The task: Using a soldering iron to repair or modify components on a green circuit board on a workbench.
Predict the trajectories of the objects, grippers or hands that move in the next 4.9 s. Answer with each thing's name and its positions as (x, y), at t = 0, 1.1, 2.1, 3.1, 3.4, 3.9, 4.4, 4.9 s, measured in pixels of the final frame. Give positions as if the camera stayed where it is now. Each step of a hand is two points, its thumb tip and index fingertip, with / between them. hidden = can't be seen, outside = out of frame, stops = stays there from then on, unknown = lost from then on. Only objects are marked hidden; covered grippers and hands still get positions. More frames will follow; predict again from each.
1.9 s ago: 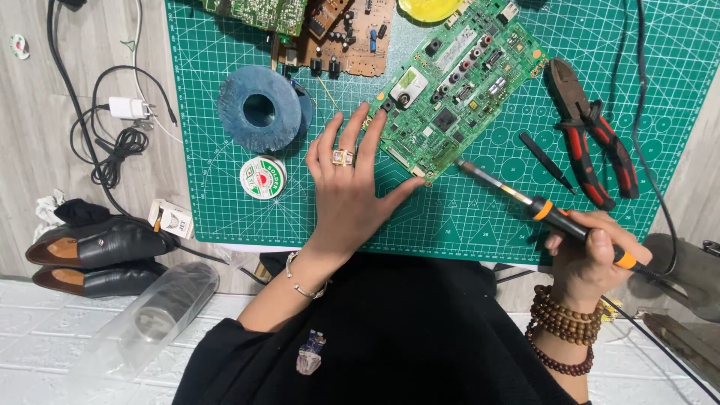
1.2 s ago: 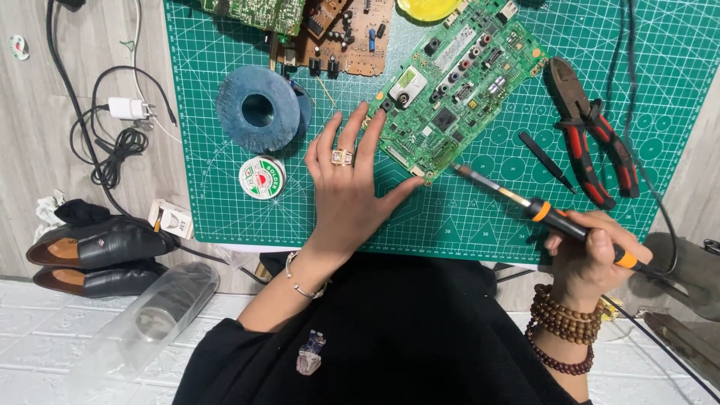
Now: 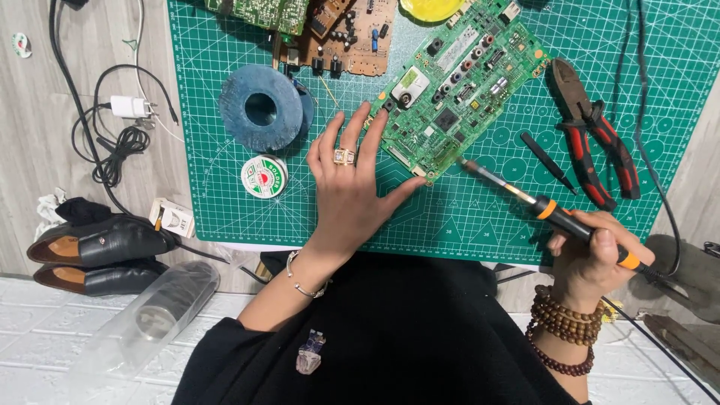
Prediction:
black and orange soldering iron: (548, 209) (544, 213) (542, 215) (541, 209) (532, 214) stops
right hand: (596, 226)/(575, 212) (600, 228)/(572, 213) (591, 236)/(568, 216) (591, 234)/(569, 211) (584, 236)/(562, 217) (585, 237)/(562, 217) (583, 233)/(561, 214) (580, 231)/(563, 213)

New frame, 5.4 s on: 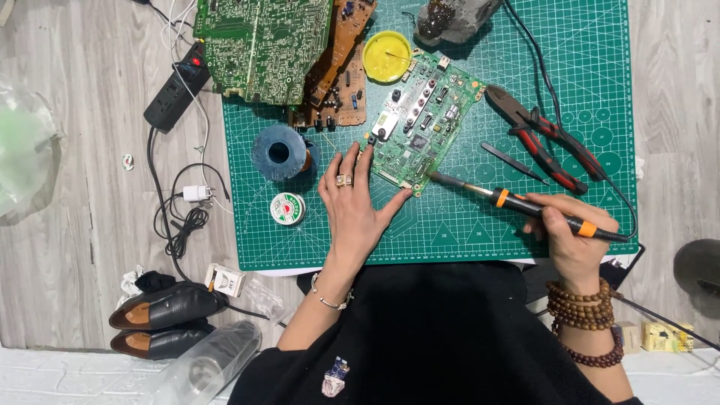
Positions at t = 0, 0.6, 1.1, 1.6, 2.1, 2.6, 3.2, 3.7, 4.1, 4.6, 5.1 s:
black and orange soldering iron: (502, 198) (510, 197) (510, 198) (507, 203) (513, 199) (518, 197) (515, 199) (515, 200) (521, 192) (514, 198) (508, 204)
right hand: (547, 203)/(531, 195) (559, 200)/(540, 195) (558, 200)/(538, 196) (556, 204)/(537, 199) (563, 200)/(541, 197) (568, 199)/(546, 196) (566, 198)/(546, 197) (566, 199)/(545, 198) (572, 195)/(549, 192) (564, 199)/(544, 195) (557, 203)/(538, 200)

